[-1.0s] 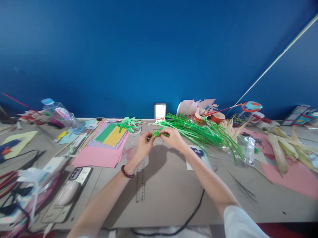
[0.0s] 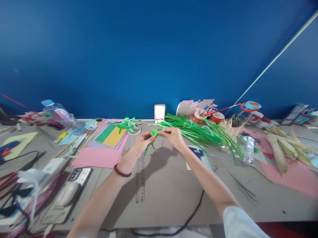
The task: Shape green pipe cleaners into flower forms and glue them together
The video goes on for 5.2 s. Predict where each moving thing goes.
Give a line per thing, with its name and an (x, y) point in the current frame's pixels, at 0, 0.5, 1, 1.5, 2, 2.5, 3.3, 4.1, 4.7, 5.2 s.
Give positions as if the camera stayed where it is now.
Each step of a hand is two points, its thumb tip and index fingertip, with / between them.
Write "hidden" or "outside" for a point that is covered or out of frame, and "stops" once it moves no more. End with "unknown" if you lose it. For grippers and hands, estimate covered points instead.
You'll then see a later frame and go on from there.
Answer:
green pipe cleaner flower bundle: (153, 138) (146, 135) (150, 139) (146, 135) (153, 136) (156, 134) (151, 141) (152, 139) (154, 144) (153, 142)
left hand: (157, 137)/(155, 138) (149, 131)/(146, 135) (155, 135)/(152, 138) (148, 131)/(145, 136) (152, 131)/(152, 133) (147, 133)/(146, 127) (153, 135)/(151, 135) (153, 132)/(150, 134) (157, 137)/(156, 137) (155, 134)/(152, 136)
right hand: (159, 132)/(158, 133) (153, 139)/(152, 142) (159, 132)/(158, 133) (152, 140)/(152, 142) (159, 131)/(158, 132) (161, 131)/(160, 131) (157, 135)/(157, 136) stops

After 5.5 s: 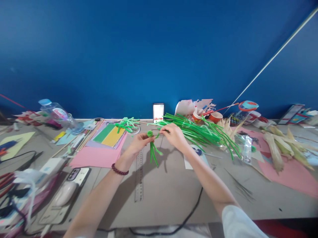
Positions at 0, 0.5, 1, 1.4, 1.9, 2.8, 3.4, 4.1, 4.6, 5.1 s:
green pipe cleaner flower bundle: (152, 145) (150, 141) (152, 145) (151, 142) (155, 143) (155, 150) (154, 144) (152, 149) (155, 147) (153, 151)
left hand: (156, 138)/(154, 139) (151, 132)/(149, 134) (157, 138)/(155, 140) (153, 133)/(151, 135) (154, 135)/(152, 137) (156, 140)/(155, 143) (152, 135)/(151, 138) (154, 141)/(156, 144) (153, 136)/(152, 139) (155, 141)/(154, 144)
right hand: (161, 132)/(159, 134) (157, 134)/(156, 136) (162, 132)/(161, 134) (159, 135)/(158, 137) (161, 130)/(159, 132) (159, 135)/(159, 137) (155, 138)/(155, 141) (158, 137)/(158, 139) stops

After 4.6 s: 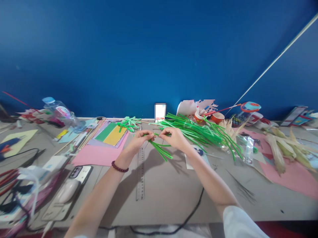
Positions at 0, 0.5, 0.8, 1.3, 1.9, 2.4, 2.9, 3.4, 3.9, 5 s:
green pipe cleaner flower bundle: (157, 146) (155, 151) (157, 146) (156, 153) (159, 146) (160, 143) (161, 147) (161, 147) (160, 144) (157, 135)
left hand: (155, 136)/(154, 139) (157, 141)/(156, 143) (155, 135)/(154, 138) (158, 142)/(157, 145) (155, 134)/(154, 137) (156, 134)/(155, 136) (158, 133)/(156, 137) (157, 133)/(156, 138) (158, 134)/(157, 136) (151, 130)/(149, 130)
right hand: (160, 136)/(160, 138) (160, 136)/(161, 139) (160, 135)/(161, 139) (161, 133)/(162, 137) (158, 134)/(159, 137) (162, 131)/(160, 133) (158, 135)/(158, 137) (161, 133)/(159, 136) (160, 133)/(158, 135) (177, 140)/(178, 138)

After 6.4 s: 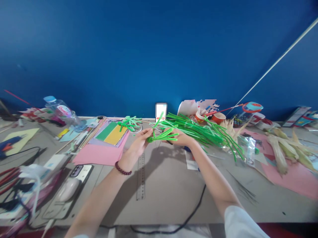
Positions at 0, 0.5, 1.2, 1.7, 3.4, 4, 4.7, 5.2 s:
green pipe cleaner flower bundle: (159, 135) (162, 134) (161, 134) (161, 134) (159, 141) (160, 143) stops
black-handled scissors: (168, 140) (164, 141) (163, 141) (161, 142) (160, 146) stops
right hand: (164, 142)/(163, 138) (160, 140)/(161, 139) (158, 143)/(160, 142) (158, 145)/(158, 143) (163, 141)/(165, 143) (161, 135)/(157, 135) stops

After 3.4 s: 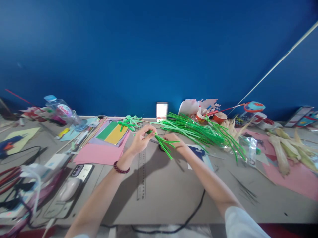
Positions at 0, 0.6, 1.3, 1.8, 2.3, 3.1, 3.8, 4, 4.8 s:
green pipe cleaner flower bundle: (160, 141) (161, 143) (162, 144) (162, 144) (161, 148) (160, 153) (161, 143) (158, 142) (160, 141)
left hand: (156, 132)/(155, 135) (158, 133)/(158, 134) (158, 133)/(157, 134) (158, 134)/(157, 136) (161, 137)/(157, 138) (159, 138)/(157, 138) (160, 136)/(159, 131) (160, 135)/(157, 128) (159, 135)/(157, 127)
right hand: (164, 141)/(166, 143) (162, 135)/(158, 134) (161, 134)/(158, 134) (161, 134)/(159, 135) (161, 135)/(158, 136) (159, 138)/(158, 136) (164, 130)/(163, 130) (162, 131)/(160, 129) (160, 135)/(159, 134)

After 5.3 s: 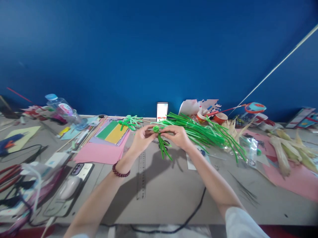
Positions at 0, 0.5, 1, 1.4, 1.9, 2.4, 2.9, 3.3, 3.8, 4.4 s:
green pipe cleaner flower bundle: (160, 140) (160, 140) (160, 138) (153, 128) (153, 124) (149, 121) (149, 121) (151, 124) (147, 134) (158, 132)
left hand: (159, 134)/(157, 127) (160, 134)/(157, 128) (157, 134)/(153, 128) (148, 129)/(144, 123) (148, 129)/(145, 126) (149, 127)/(146, 126) (149, 128)/(147, 125) (148, 125)/(147, 125) (149, 124)/(149, 127) (159, 136)/(154, 132)
right hand: (162, 134)/(160, 133) (163, 134)/(161, 133) (167, 127)/(165, 127) (170, 128)/(166, 125) (155, 138)/(151, 138) (150, 136)/(149, 138) (157, 135)/(155, 134) (162, 129)/(162, 130) (167, 125)/(166, 126) (166, 127)/(166, 129)

